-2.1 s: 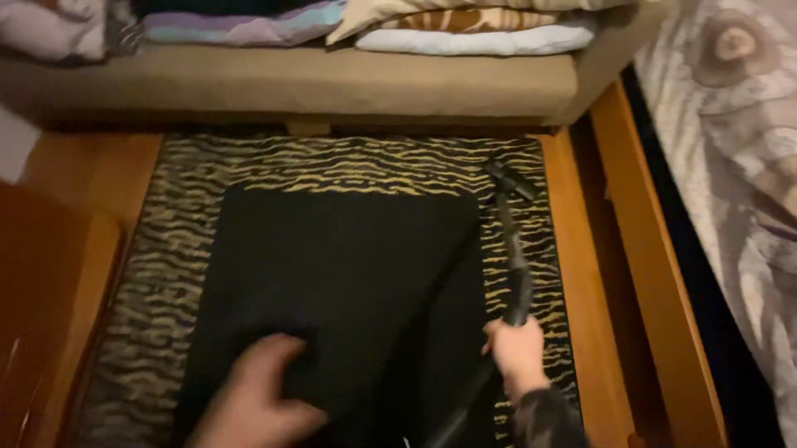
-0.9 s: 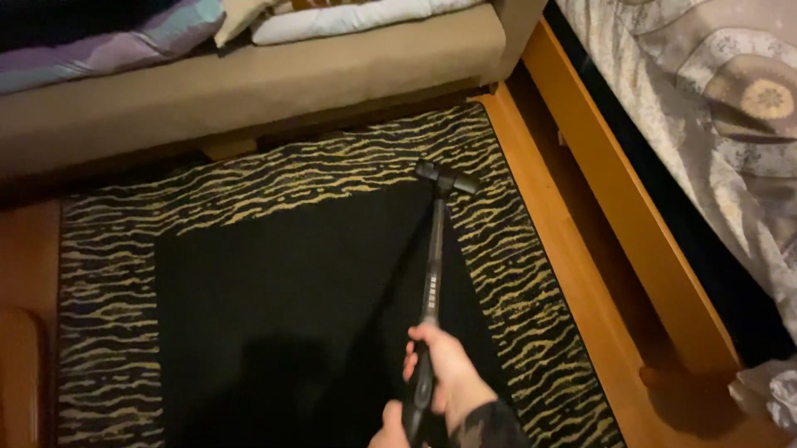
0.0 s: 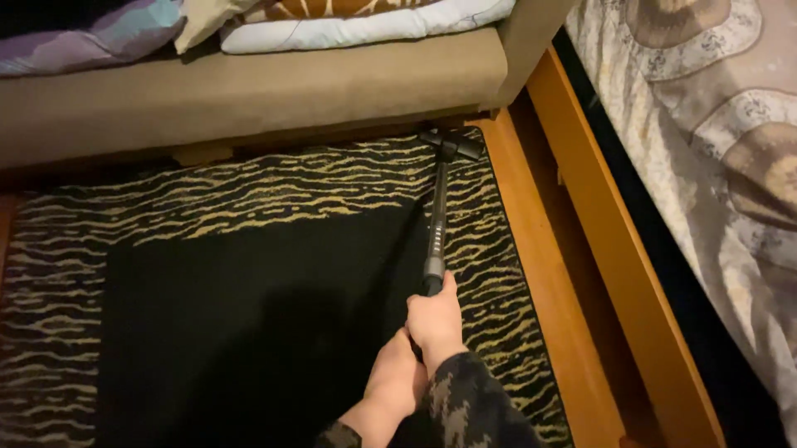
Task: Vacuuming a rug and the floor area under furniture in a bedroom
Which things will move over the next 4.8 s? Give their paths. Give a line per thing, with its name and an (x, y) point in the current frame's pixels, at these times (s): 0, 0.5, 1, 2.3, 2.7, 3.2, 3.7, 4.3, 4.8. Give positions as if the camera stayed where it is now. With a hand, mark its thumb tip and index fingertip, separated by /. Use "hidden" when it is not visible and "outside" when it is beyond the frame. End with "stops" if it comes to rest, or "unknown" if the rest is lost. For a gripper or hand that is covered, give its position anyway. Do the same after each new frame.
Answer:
vacuum wand with floor nozzle and hose: (437, 239) (462, 191) (442, 226) (340, 409) (369, 304) (388, 236) (361, 265) (288, 389) outside
left hand: (433, 351)/(431, 342) (466, 290)/(444, 265) (446, 337)/(423, 317) outside (360, 443)/(350, 401) (393, 349)/(380, 323) (365, 386)/(348, 355) outside outside
right hand: (417, 300)/(448, 274) (445, 240)/(456, 219) (419, 287)/(444, 257) outside/(358, 422) (338, 375)/(381, 322) (361, 298)/(397, 257) (329, 334)/(359, 299) outside/(291, 415) outside

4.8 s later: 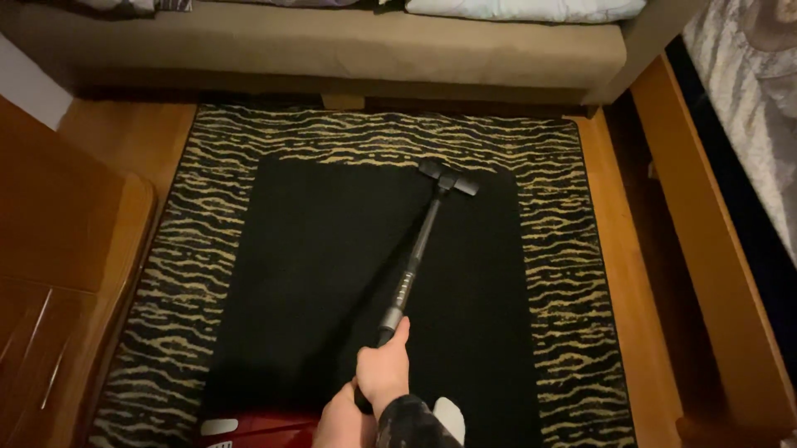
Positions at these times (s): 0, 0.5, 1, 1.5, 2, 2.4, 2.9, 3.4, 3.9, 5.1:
vacuum wand with floor nozzle and hose: (402, 289) (420, 250) (456, 165) (462, 156) (427, 199) (382, 254) (344, 322) (367, 281) (383, 198) (384, 210)
left hand: (383, 411)/(369, 380) (410, 353)/(396, 337) (448, 239)/(446, 245) (460, 229)/(446, 216) (418, 292)/(415, 284) (371, 360)/(366, 342) outside/(314, 433) (367, 401)/(358, 374) (395, 285)/(388, 281) (398, 310)/(381, 294)
right hand: (370, 353)/(406, 318) (395, 304)/(422, 275) (435, 214)/(443, 200) (440, 206)/(463, 189) (406, 249)/(417, 230) (359, 311)/(377, 285) (309, 396)/(350, 350) (346, 349)/(377, 305) (373, 250)/(390, 223) (374, 270)/(386, 239)

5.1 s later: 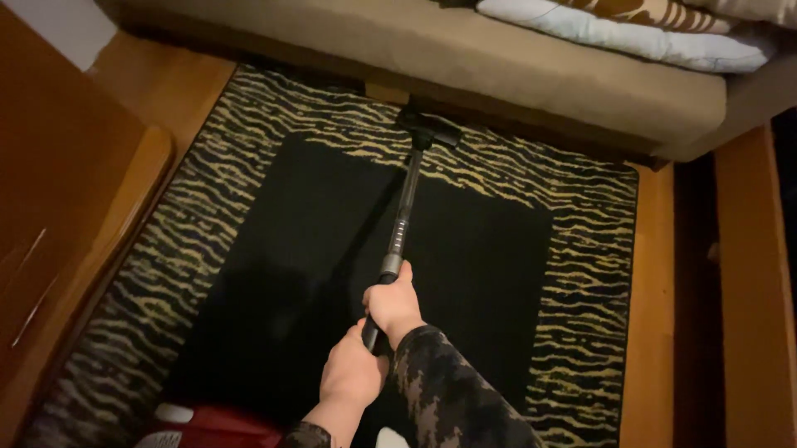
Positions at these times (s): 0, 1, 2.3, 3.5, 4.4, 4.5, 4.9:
vacuum wand with floor nozzle and hose: (398, 236) (294, 379) (340, 200) (262, 387) (290, 193) (294, 185) (289, 164)
left hand: (384, 358)/(371, 330) outside (341, 308)/(336, 290) outside (297, 281)/(301, 284) (295, 269)/(301, 270) (284, 254)/(291, 248)
right hand: (370, 302)/(394, 267) outside/(300, 418) (326, 262)/(341, 237) outside/(273, 424) (283, 256)/(310, 220) (284, 249)/(315, 207) (275, 228)/(304, 199)

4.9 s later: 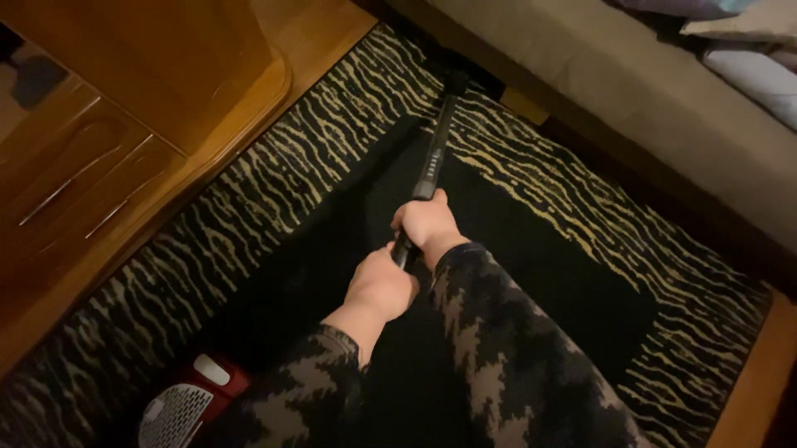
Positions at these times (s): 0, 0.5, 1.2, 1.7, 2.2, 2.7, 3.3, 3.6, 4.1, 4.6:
vacuum wand with floor nozzle and hose: (432, 168) (377, 268) (319, 379) (350, 280) (388, 158) (407, 113) (401, 157) (380, 197) (325, 307) (339, 280)
left hand: (399, 273)/(399, 261) (355, 414)/(350, 392) outside (323, 433)/(330, 406) (382, 275)/(381, 271) (396, 204)/(399, 207) (405, 264)/(399, 266) (386, 316)/(381, 321) outside (335, 422)/(336, 405)
right hand: (389, 231)/(422, 205) (341, 346)/(380, 299) outside/(324, 403) (317, 363)/(343, 319) (365, 228)/(386, 200) (385, 177)/(418, 146) (386, 227)/(407, 187) (364, 274)/(389, 226) (294, 405)/(343, 330) (314, 376)/(358, 307)

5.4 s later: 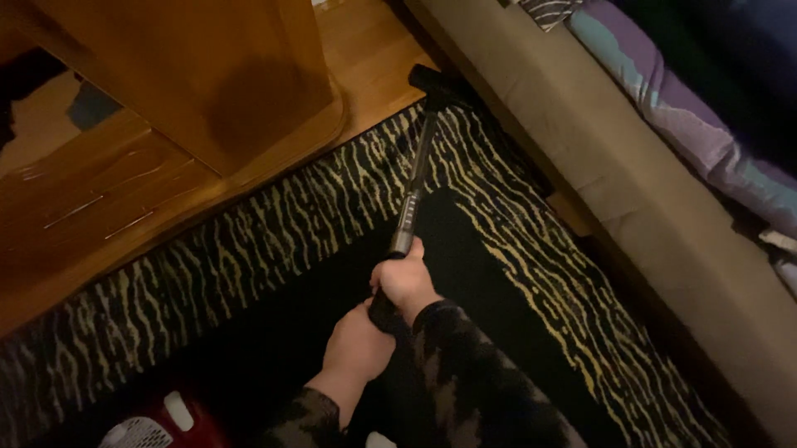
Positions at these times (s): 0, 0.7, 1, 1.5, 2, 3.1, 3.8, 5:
vacuum wand with floor nozzle and hose: (408, 215) (345, 266) (307, 320) (295, 381) (319, 277) (410, 87) (440, 47) (474, 1)
left hand: (384, 327)/(386, 322) (317, 395)/(317, 385) outside/(288, 446) unknown
right hand: (379, 282)/(411, 241) (307, 342)/(362, 286) (267, 409)/(328, 340) outside/(303, 404) (272, 358)/(330, 296) (391, 197)/(409, 175) (460, 136)/(478, 125) (518, 88)/(529, 81)

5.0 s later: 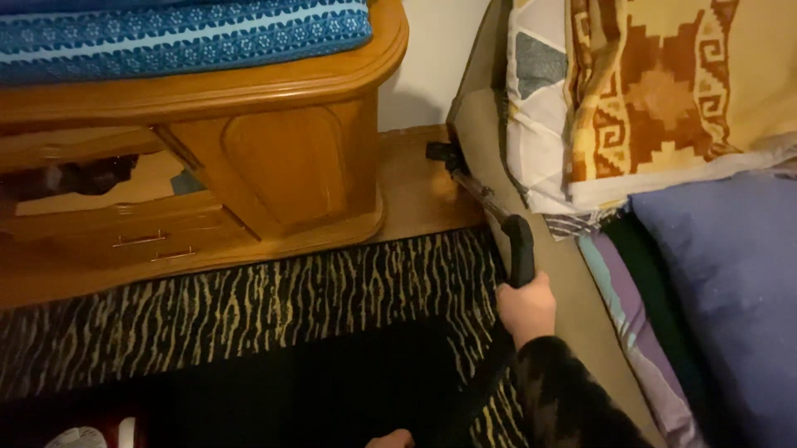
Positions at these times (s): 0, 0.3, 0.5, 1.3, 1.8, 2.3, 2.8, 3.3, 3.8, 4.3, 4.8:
vacuum wand with floor nozzle and hose: (496, 210) (497, 249) (463, 286) (448, 214) (431, 172) (445, 215) (426, 257) (415, 192) (415, 179) (401, 255) (394, 263)
right hand: (509, 291)/(523, 287) (502, 344)/(515, 336) (464, 408)/(473, 379) (467, 295)/(473, 285) (454, 242)/(460, 232) (469, 299)/(472, 283) (458, 362)/(464, 349) (439, 274)/(447, 259) (444, 254)/(449, 238) (423, 356)/(430, 336) (419, 358)/(423, 345)

